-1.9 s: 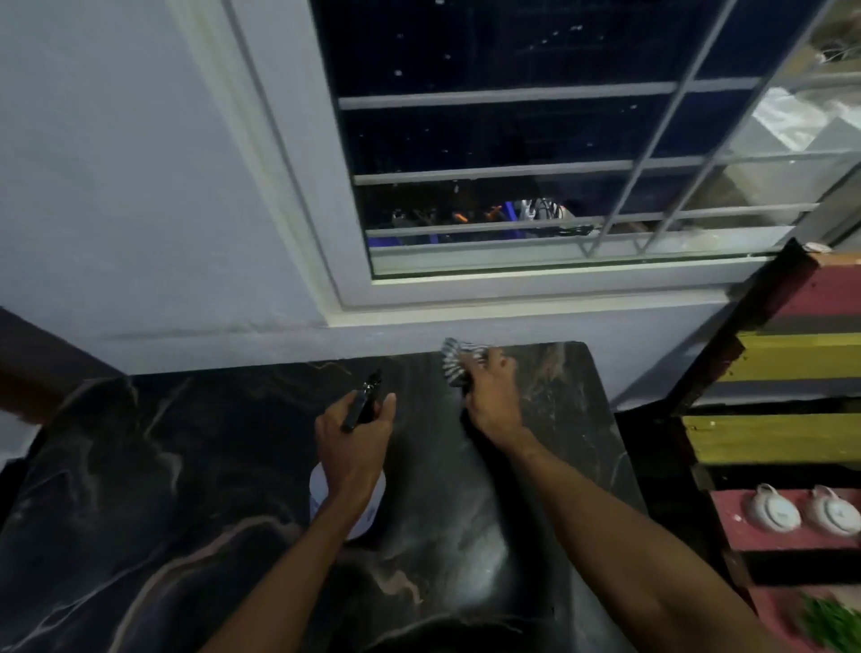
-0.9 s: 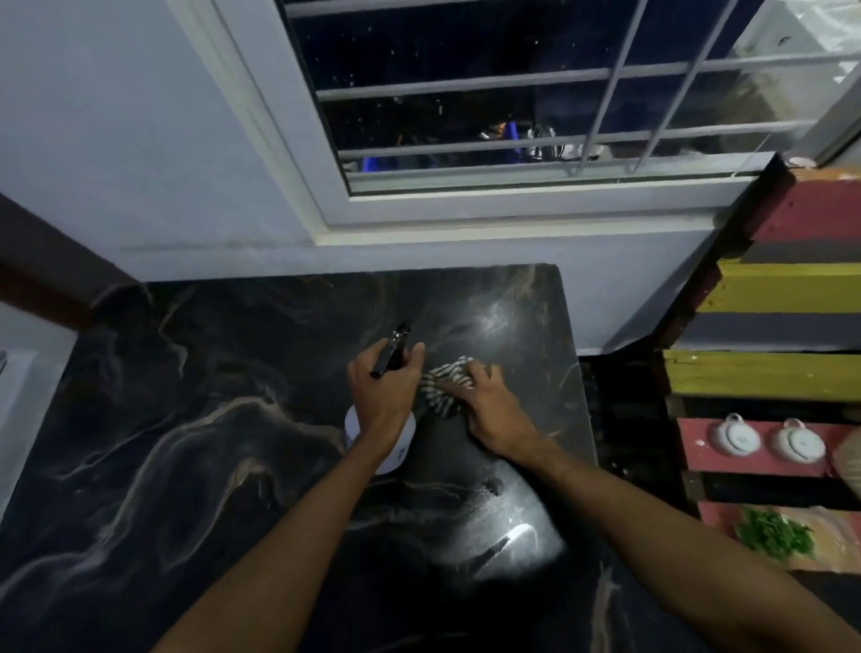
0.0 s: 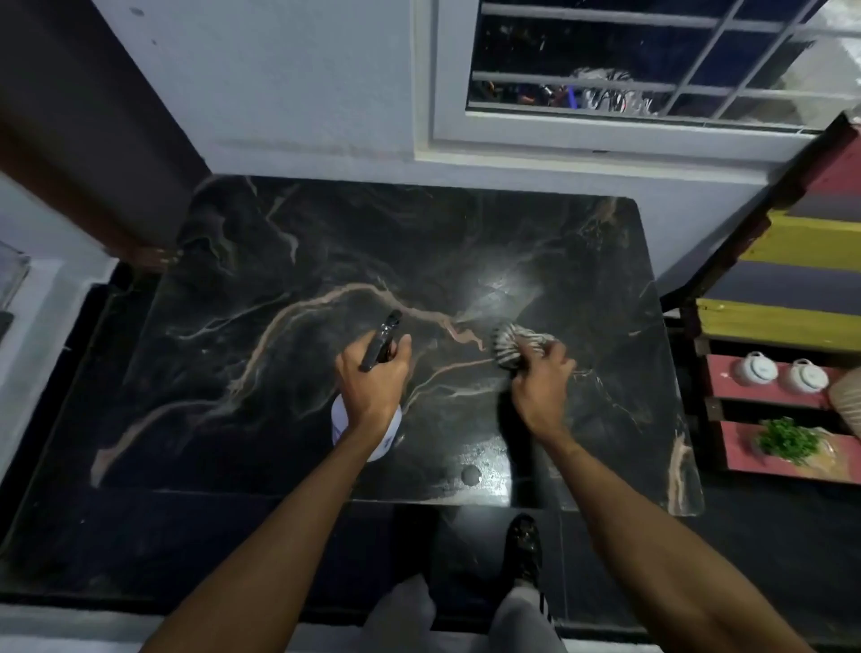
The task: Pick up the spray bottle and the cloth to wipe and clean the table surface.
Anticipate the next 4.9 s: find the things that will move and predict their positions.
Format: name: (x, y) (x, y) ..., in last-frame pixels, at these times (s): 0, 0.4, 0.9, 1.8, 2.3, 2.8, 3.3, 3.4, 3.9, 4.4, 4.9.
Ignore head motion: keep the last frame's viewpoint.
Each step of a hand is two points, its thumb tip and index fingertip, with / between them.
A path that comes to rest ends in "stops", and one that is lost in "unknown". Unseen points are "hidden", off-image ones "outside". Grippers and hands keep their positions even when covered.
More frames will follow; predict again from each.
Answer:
white spray bottle with black nozzle: (371, 396) (431, 450) (413, 514) (150, 513) (114, 521) (338, 506) (546, 503) (566, 495) (572, 436) (453, 339) (428, 269)
black and white striped cloth: (519, 345) (539, 419) (557, 466) (231, 436) (185, 428) (471, 440) (623, 466) (670, 453) (635, 398) (549, 305) (517, 248)
left hand: (402, 339)/(392, 365) (462, 384)/(457, 412) (441, 437)/(435, 472) (168, 438)/(171, 465) (131, 446)/(129, 448) (368, 432)/(363, 468) (577, 443)/(574, 471) (596, 437)/(596, 466) (595, 378)/(596, 406) (478, 291)/(476, 315) (454, 227)/(448, 247)
right hand: (527, 377)/(515, 343) (551, 460)/(531, 417) (566, 510)/(552, 461) (271, 449)/(223, 436) (218, 455)/(172, 442) (481, 491)/(464, 442) (640, 508)/(620, 461) (675, 499)/(663, 451) (656, 435)/(629, 394) (562, 336)/(543, 302) (525, 274)/(510, 244)

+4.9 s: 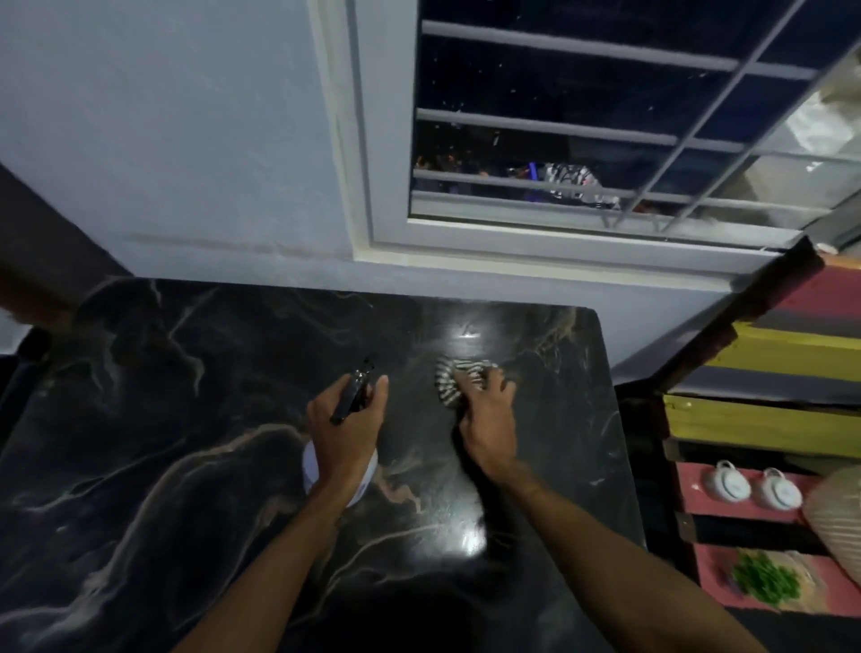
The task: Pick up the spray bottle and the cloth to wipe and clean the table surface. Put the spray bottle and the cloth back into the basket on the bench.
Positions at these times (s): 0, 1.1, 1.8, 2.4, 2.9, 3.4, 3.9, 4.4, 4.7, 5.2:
white spray bottle with black nozzle: (344, 439) (516, 544) outside outside outside outside outside stops
black and white striped cloth: (463, 378) (601, 464) outside outside outside outside outside outside stops
small white jar with handle: (728, 483) (728, 483) (728, 483) (728, 483) (728, 483) (728, 483) (728, 483) (728, 483) (729, 484) (723, 465)
small white jar with handle: (776, 491) (776, 491) (776, 491) (776, 491) (776, 491) (776, 491) (776, 491) (776, 491) (776, 492) (798, 489)
left hand: (380, 380)/(371, 410) (549, 468)/(554, 512) (481, 631)/outside outside outside outside outside (816, 472)/(820, 457) (757, 511)/(725, 467) (745, 480)/(718, 458)
right hand: (472, 411)/(455, 372) (633, 496)/(595, 457) outside outside outside outside outside outside (772, 506)/(794, 486) (780, 494)/(801, 479)

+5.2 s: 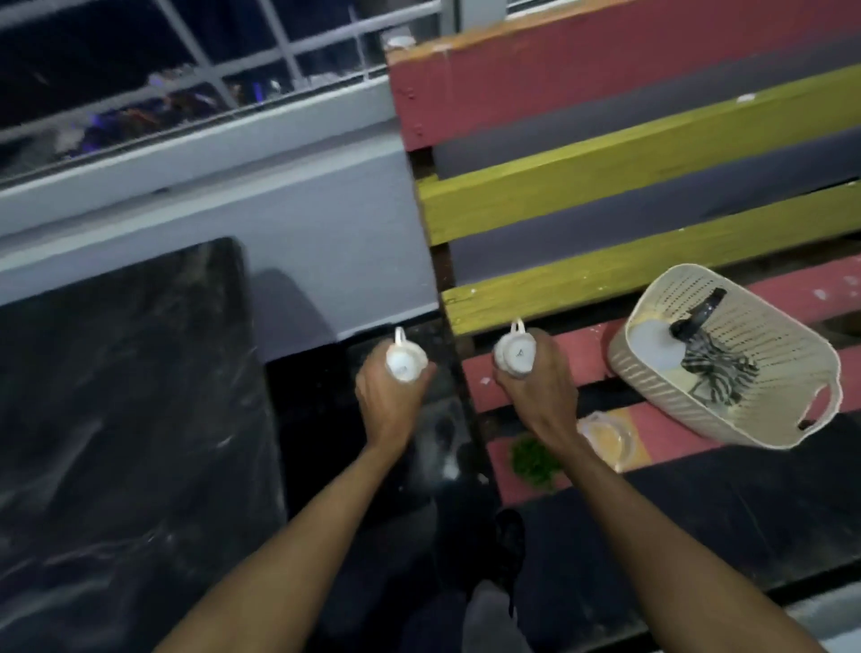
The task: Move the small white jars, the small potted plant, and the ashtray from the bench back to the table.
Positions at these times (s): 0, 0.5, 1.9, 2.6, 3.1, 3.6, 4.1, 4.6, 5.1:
small white jar with handle: (405, 361) outside outside stops
small white jar with handle: (515, 353) (75, 472) outside stops
small green potted plant: (534, 459) (534, 459) (534, 459) (534, 459) (549, 458) (490, 434) (54, 472) outside outside
clear glass ashtray: (604, 440) (604, 440) (604, 440) (604, 440) (603, 441) (576, 440) (276, 495) outside outside
left hand: (435, 368)/(405, 353) outside outside (489, 514)/(483, 446) (571, 486)/(546, 433) (507, 462)/(488, 418) (76, 520)/(48, 466) outside outside
right hand: (492, 367)/(520, 339) (29, 512)/(70, 470) outside (612, 504)/(615, 488) (616, 458)/(629, 442) (603, 463)/(602, 434) (296, 522)/(300, 484) outside outside

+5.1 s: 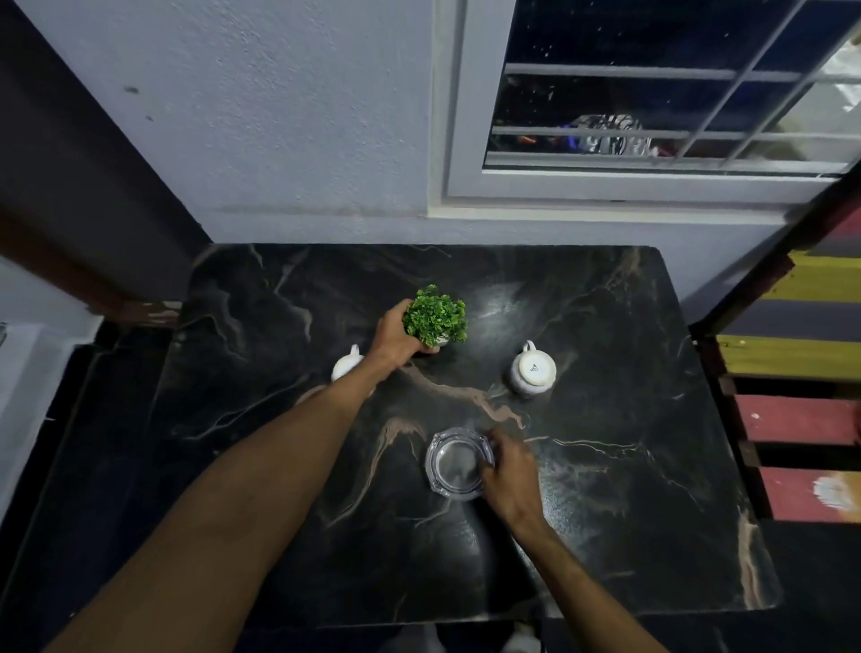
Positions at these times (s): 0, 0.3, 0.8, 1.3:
left hand: (439, 356)/(422, 318) (443, 356)/(427, 316) (440, 356)/(428, 312) (429, 362)/(413, 297)
right hand: (490, 468)/(478, 445) (489, 473)/(479, 453) (477, 481)/(473, 457) (468, 475)/(480, 447)

